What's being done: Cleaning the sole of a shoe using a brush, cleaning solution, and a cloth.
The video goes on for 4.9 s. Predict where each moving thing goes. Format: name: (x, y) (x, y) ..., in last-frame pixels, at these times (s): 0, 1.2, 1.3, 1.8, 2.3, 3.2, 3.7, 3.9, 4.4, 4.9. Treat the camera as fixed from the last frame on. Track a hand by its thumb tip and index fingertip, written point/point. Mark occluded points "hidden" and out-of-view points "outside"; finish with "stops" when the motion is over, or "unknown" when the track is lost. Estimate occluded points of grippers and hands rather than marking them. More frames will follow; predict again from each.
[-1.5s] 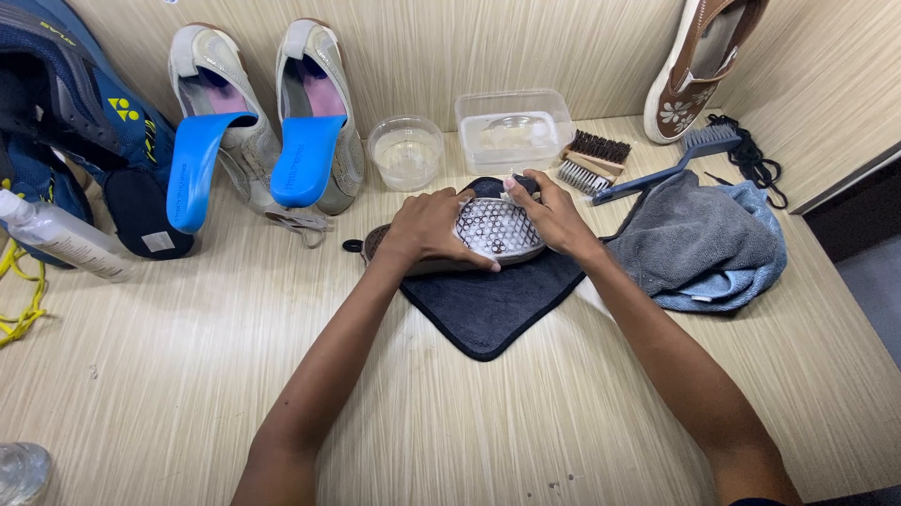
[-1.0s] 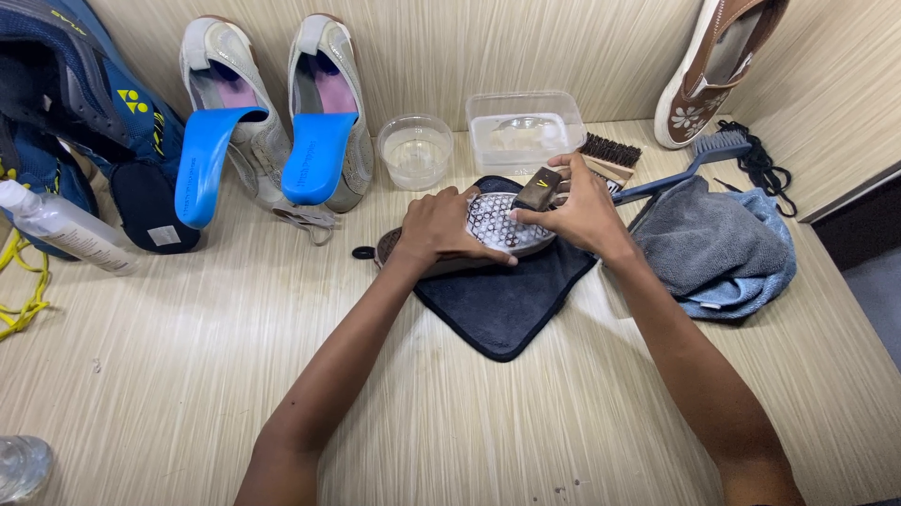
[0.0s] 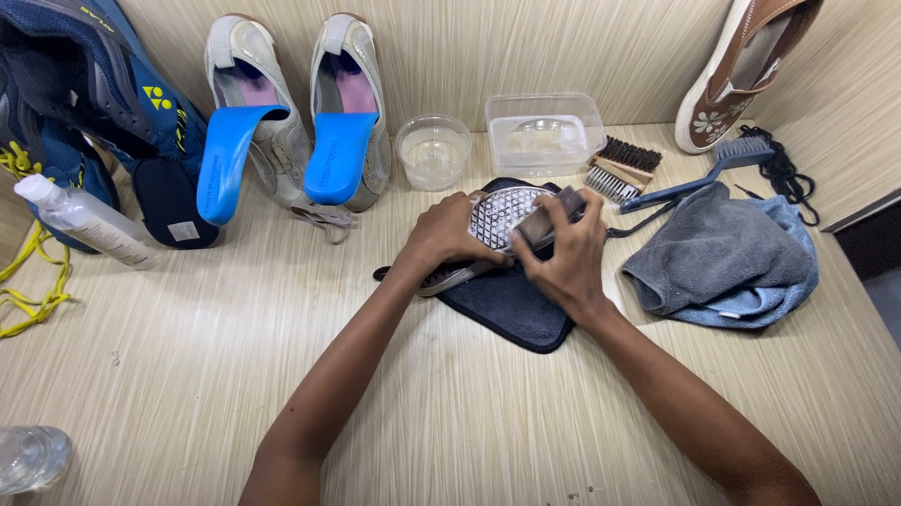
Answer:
brown shoe with waffle-pattern sole: (481, 236) (487, 234) (489, 235) (488, 234) (476, 240) (477, 249) (488, 253) (495, 250) (509, 251) (508, 254)
dark wooden block brush with yellow V: (548, 219) (556, 231) (566, 226) (557, 247) (571, 231) (561, 225) (546, 203) (553, 196) (565, 187) (550, 187)
left hand: (508, 265)/(489, 202) (518, 266)/(485, 199) (522, 262)/(485, 199) (522, 263)/(487, 199) (491, 274)/(487, 202) (491, 282)/(491, 209) (532, 280)/(499, 214) (534, 275)/(497, 220) (545, 278)/(498, 228) (546, 275)/(500, 224)
right hand: (508, 235)/(538, 197) (522, 247)/(550, 217) (539, 237)/(565, 212) (537, 278)/(541, 235) (553, 254)/(560, 225) (530, 240)/(556, 204) (510, 212)/(538, 189) (508, 203)/(537, 186) (536, 185)/(558, 183) (523, 185)/(545, 182)

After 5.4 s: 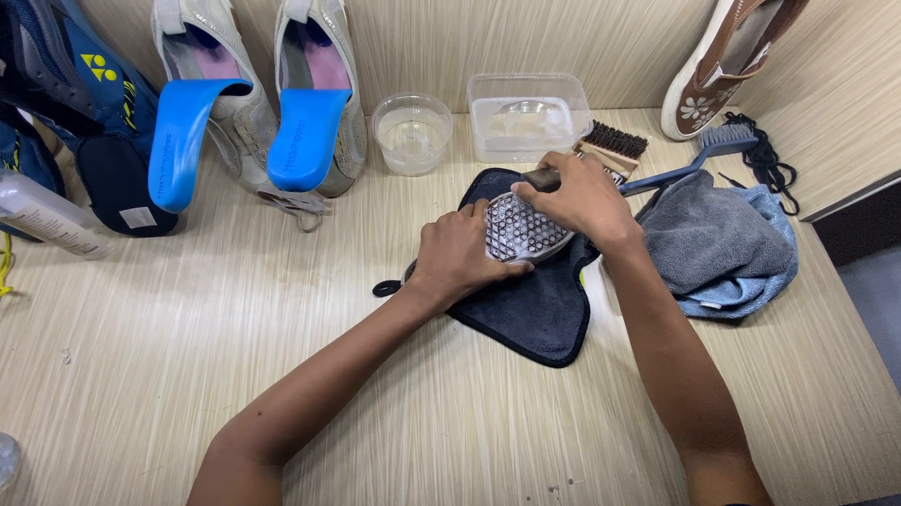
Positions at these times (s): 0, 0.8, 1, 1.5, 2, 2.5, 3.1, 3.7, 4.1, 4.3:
right hand: (518, 189)/(537, 177) (531, 180)/(553, 168) (521, 178)/(541, 170) (507, 180)/(529, 172) (524, 179)/(546, 169) (508, 185)/(530, 176) (515, 187)/(536, 177) (518, 188)/(545, 174) (521, 179)/(545, 169) (497, 181)/(525, 171)

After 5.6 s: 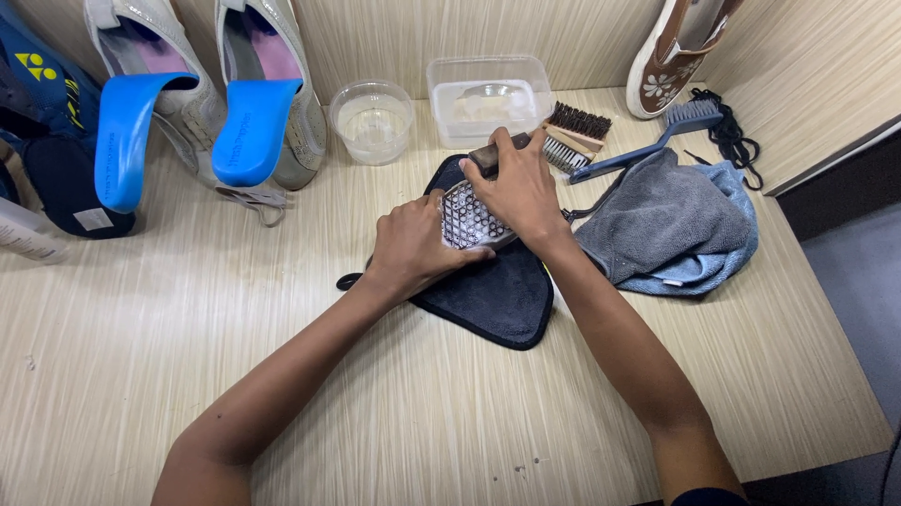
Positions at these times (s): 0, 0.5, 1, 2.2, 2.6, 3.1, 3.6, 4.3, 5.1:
dark wooden block brush with yellow V: (500, 152) (489, 162) (499, 151) (493, 167) (524, 155) (522, 166) (546, 157) (498, 161) (502, 157)
left hand: (490, 250)/(442, 204) (488, 251)/(441, 206) (487, 252)/(439, 208) (486, 253)/(440, 202) (496, 267)/(443, 205) (495, 277)/(443, 195) (450, 274)/(453, 194) (457, 267)/(444, 202) (463, 269)/(448, 203)
right hand: (463, 161)/(491, 150) (454, 166)/(478, 159) (461, 163)/(491, 151) (455, 184)/(474, 164) (486, 167)/(506, 149) (507, 163)/(509, 149) (548, 161)/(546, 149) (455, 177)/(485, 131) (455, 170)/(493, 146)

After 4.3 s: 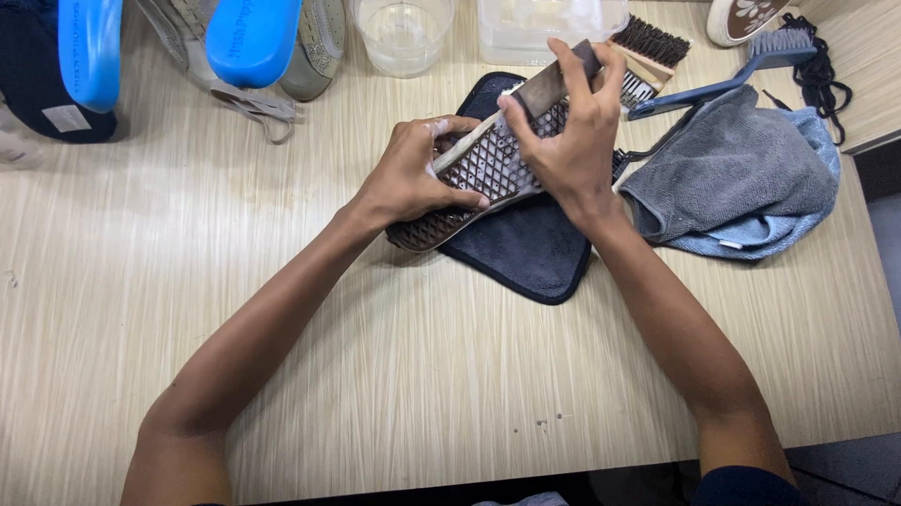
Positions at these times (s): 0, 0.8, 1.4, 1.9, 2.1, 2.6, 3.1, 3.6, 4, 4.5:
brown shoe with waffle-pattern sole: (479, 171) (486, 175) (491, 174) (481, 159) (467, 154) (441, 143) (428, 128) (418, 124) (416, 129) (416, 132)
dark wooden block brush with yellow V: (553, 83) (561, 77) (569, 70) (606, 85) (619, 97) (589, 109) (574, 115) (560, 114) stops
slim black detailing brush: (648, 152) (648, 152) (648, 152) (648, 152) (648, 152) (648, 152) (648, 152) (650, 154) (658, 137) (640, 122)
left hand: (490, 208)/(482, 128) (498, 210)/(487, 131) (494, 211)/(481, 123) (464, 201)/(471, 114) (451, 191)/(464, 110) (429, 193)/(446, 98) (493, 196)/(478, 93) (488, 193)/(474, 94) (496, 199)/(466, 92) (490, 207)/(466, 98)
right hand: (504, 97)/(550, 39) (507, 88)/(558, 61) (516, 85)/(560, 57) (560, 111)/(599, 70) (581, 122)/(622, 84) (606, 107)/(582, 78) (559, 134)/(571, 75) (652, 164)/(626, 153) (630, 151)/(630, 146) unknown

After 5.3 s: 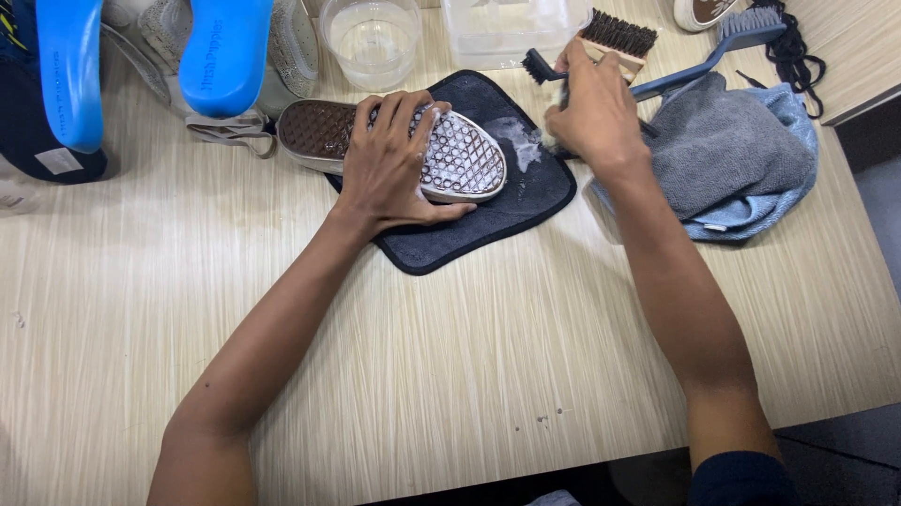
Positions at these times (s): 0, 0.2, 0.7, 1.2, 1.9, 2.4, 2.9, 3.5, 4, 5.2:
brown shoe with waffle-pattern sole: (394, 146) (394, 143) (393, 141) (392, 145) (394, 146) (397, 148) (401, 147) (410, 150) (412, 145) (415, 145)
dark wooden block brush with yellow V: (566, 112) (581, 109) (624, 99) stops
slim black detailing brush: (584, 91) (573, 104) (561, 118) (550, 124) (536, 126) (541, 127) (538, 140) (539, 127) (541, 146) (549, 135)
left hand: (476, 210)/(443, 106) (479, 208)/(444, 108) (478, 208)/(442, 109) (475, 214)/(442, 109) (477, 217)/(443, 111) (481, 221)/(448, 113) (485, 221)/(452, 115) (499, 223)/(461, 118) (487, 227)/(466, 105) (486, 228)/(484, 126)
right hand: (571, 107)/(565, 66) (525, 131)/(532, 112) (512, 169)/(516, 160) (511, 166)/(515, 155) (499, 138)/(524, 143) (512, 137)/(539, 152) (519, 145)/(536, 160) (519, 124)/(532, 144) (521, 139)/(531, 159) (518, 146)/(541, 171)

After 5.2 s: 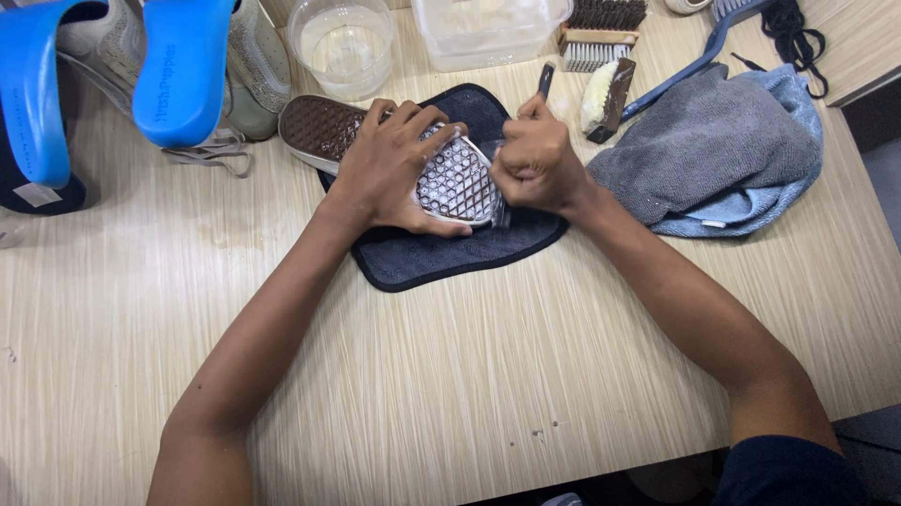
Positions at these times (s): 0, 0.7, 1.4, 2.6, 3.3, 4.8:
slim black detailing brush: (524, 145) (527, 120) (531, 115) (534, 108) (534, 96) (556, 122)
left hand: (469, 239)/(463, 133) (470, 240)/(465, 126) (470, 243)/(467, 132) (460, 249)/(475, 136) (458, 248)/(463, 135) (474, 139)/(433, 106)
right hand: (501, 150)/(526, 176) (498, 129)/(515, 155) (504, 128)/(533, 150) (510, 121)/(524, 149) (505, 115)/(519, 143) (525, 114)/(534, 150)

